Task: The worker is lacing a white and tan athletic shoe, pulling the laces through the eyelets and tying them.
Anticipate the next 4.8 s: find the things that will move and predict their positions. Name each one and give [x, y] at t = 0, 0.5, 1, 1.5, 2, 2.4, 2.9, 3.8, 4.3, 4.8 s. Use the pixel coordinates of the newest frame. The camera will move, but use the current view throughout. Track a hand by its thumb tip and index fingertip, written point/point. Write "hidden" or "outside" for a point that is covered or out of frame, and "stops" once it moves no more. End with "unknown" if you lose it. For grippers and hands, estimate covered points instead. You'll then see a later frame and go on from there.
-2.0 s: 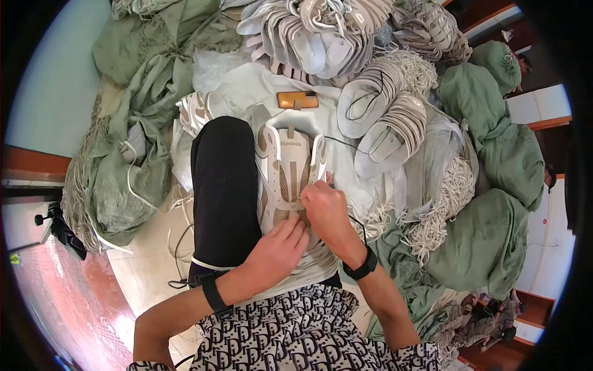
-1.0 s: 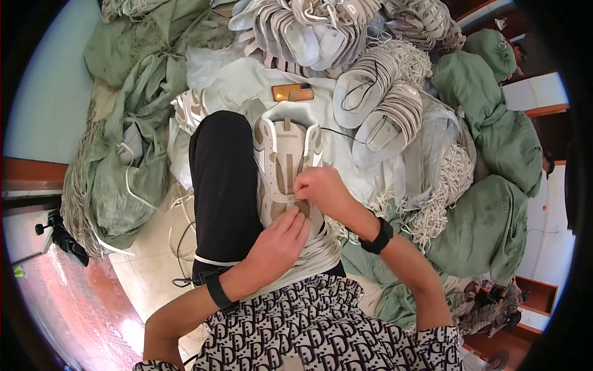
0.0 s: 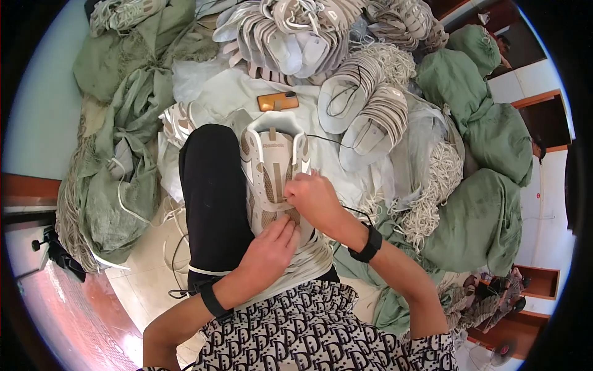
flat white shoelace: [279, 206] [274, 207] [284, 196] [268, 199] [261, 197] [246, 227] [226, 200] [177, 188] [206, 184] [270, 199]
left hand: [287, 248]/[295, 227] [286, 249]/[294, 226] [265, 205]/[268, 201] [263, 198]/[255, 197] [239, 198]/[233, 206] [242, 228]/[243, 207] [41, 182]/[44, 167] unknown
right hand: [292, 195]/[293, 194] [285, 193]/[283, 194] [293, 197]/[292, 187] [277, 194]/[275, 182] [288, 199]/[286, 185] [260, 233]/[257, 228] [317, 206]/[319, 182] [400, 187]/[395, 171] [259, 238]/[257, 234] [453, 200]/[453, 195]

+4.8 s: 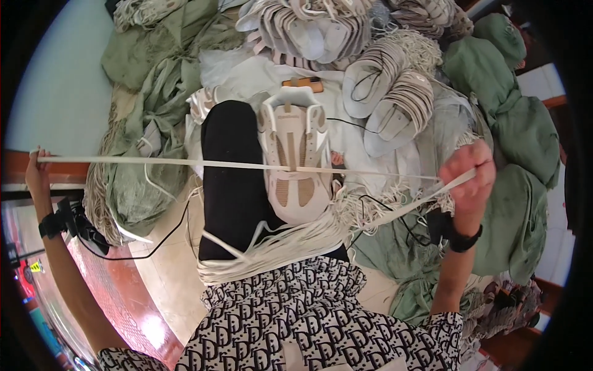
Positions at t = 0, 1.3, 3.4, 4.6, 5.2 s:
flat white shoelace: [283, 168] [130, 233] [299, 181] [279, 176] [229, 177]

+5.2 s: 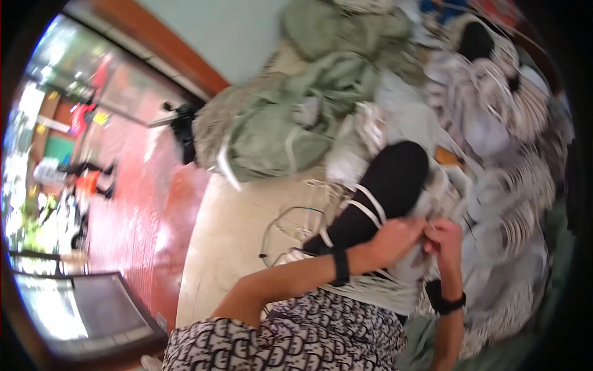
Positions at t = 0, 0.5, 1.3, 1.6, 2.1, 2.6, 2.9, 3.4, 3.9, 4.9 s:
white and tan shoe upper: [431, 223] [433, 226] [430, 221] [433, 223] [436, 220] [430, 223] [432, 223] [439, 221] [442, 223] [446, 223]
flat white shoelace: [371, 202] [378, 199] [402, 231] [403, 232] [415, 231] [395, 233] [404, 233] [410, 232] [429, 239] [427, 242]
left hand: [414, 234]/[416, 227] [425, 232]/[434, 230] [399, 225]/[403, 215] [395, 220]/[396, 214] [404, 223]/[417, 219] [393, 226]/[400, 218] [399, 228]/[402, 221] [411, 232]/[410, 225] [431, 233]/[430, 234] [432, 223]/[429, 229]
right hand: [427, 227]/[425, 232] [439, 229]/[436, 235] [415, 230]/[413, 225] [416, 234]/[415, 234] [426, 228]/[423, 226] [412, 230]/[412, 229] [413, 233]/[412, 235] [422, 231]/[428, 230] [438, 237]/[436, 225] [436, 245]/[440, 237]

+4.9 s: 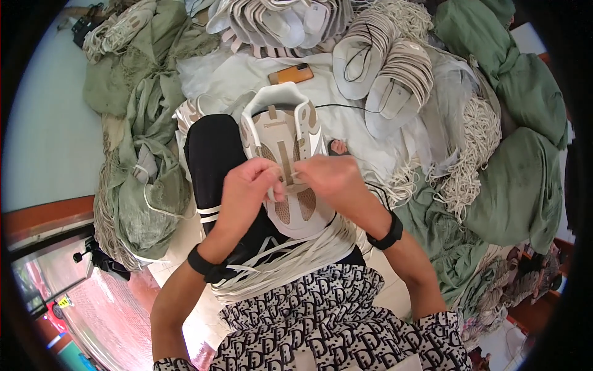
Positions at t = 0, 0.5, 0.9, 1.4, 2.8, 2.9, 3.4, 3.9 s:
flat white shoelace: [291, 187] [305, 182] [303, 183] [303, 182] [301, 183] [300, 185] [303, 188] [284, 185]
left hand: [277, 169]/[281, 175] [299, 174]/[292, 180] [295, 180]/[288, 184] [301, 173]/[296, 177] [300, 173]/[302, 176] [298, 174]/[301, 176] [307, 179]/[304, 183] [285, 151]/[281, 144]
right hand: [307, 179]/[302, 169] [318, 189]/[313, 184] [312, 186]/[313, 179] [310, 181]/[313, 179] [318, 180]/[323, 176] [316, 187]/[321, 183] [316, 185]/[319, 181] [295, 175]/[284, 150]

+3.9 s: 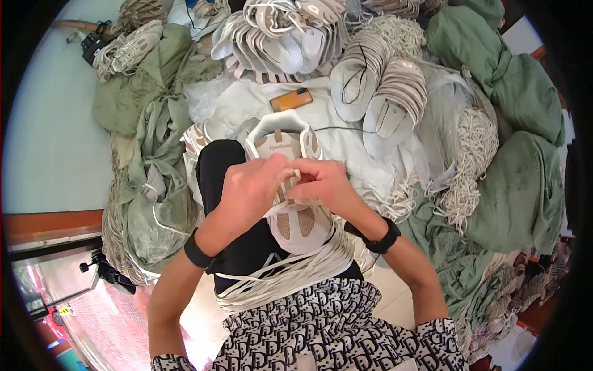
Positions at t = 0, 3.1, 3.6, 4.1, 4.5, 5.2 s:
white and tan shoe upper: [289, 181] [277, 184] [294, 180] stops
flat white shoelace: [283, 204] [289, 188] [307, 171] [328, 152] [346, 135] [284, 201]
left hand: [282, 174]/[279, 168] [254, 208]/[254, 211] [314, 252]/[318, 228] [282, 236]/[288, 221] [304, 184]/[299, 149] [236, 173]/[239, 162]

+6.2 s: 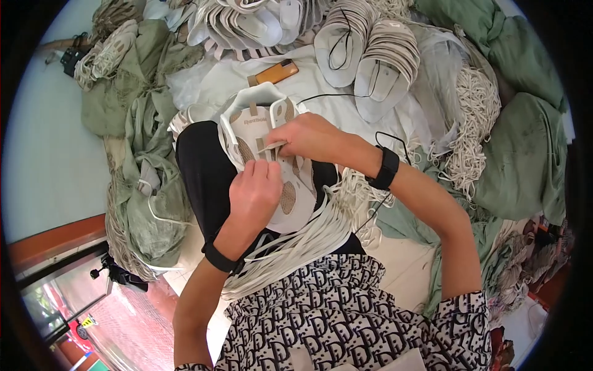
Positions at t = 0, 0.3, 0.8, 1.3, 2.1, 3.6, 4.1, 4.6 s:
flat white shoelace: [274, 147] [278, 155] [276, 152] [287, 159] [289, 172] [279, 175] [271, 183] [311, 151]
left hand: [269, 175]/[271, 175] [274, 180]/[275, 168] [279, 174]/[275, 172] [273, 171]/[270, 175] [290, 150]/[278, 157] [258, 145]/[262, 134] [258, 163]/[263, 150] [285, 180]/[282, 171]
right hand: [287, 152]/[279, 146] [287, 148]/[285, 145] [283, 149]/[283, 145] [289, 170]/[286, 167] [299, 170]/[300, 169] [301, 171]/[298, 163] [289, 178]/[290, 172] [311, 162]/[310, 153]

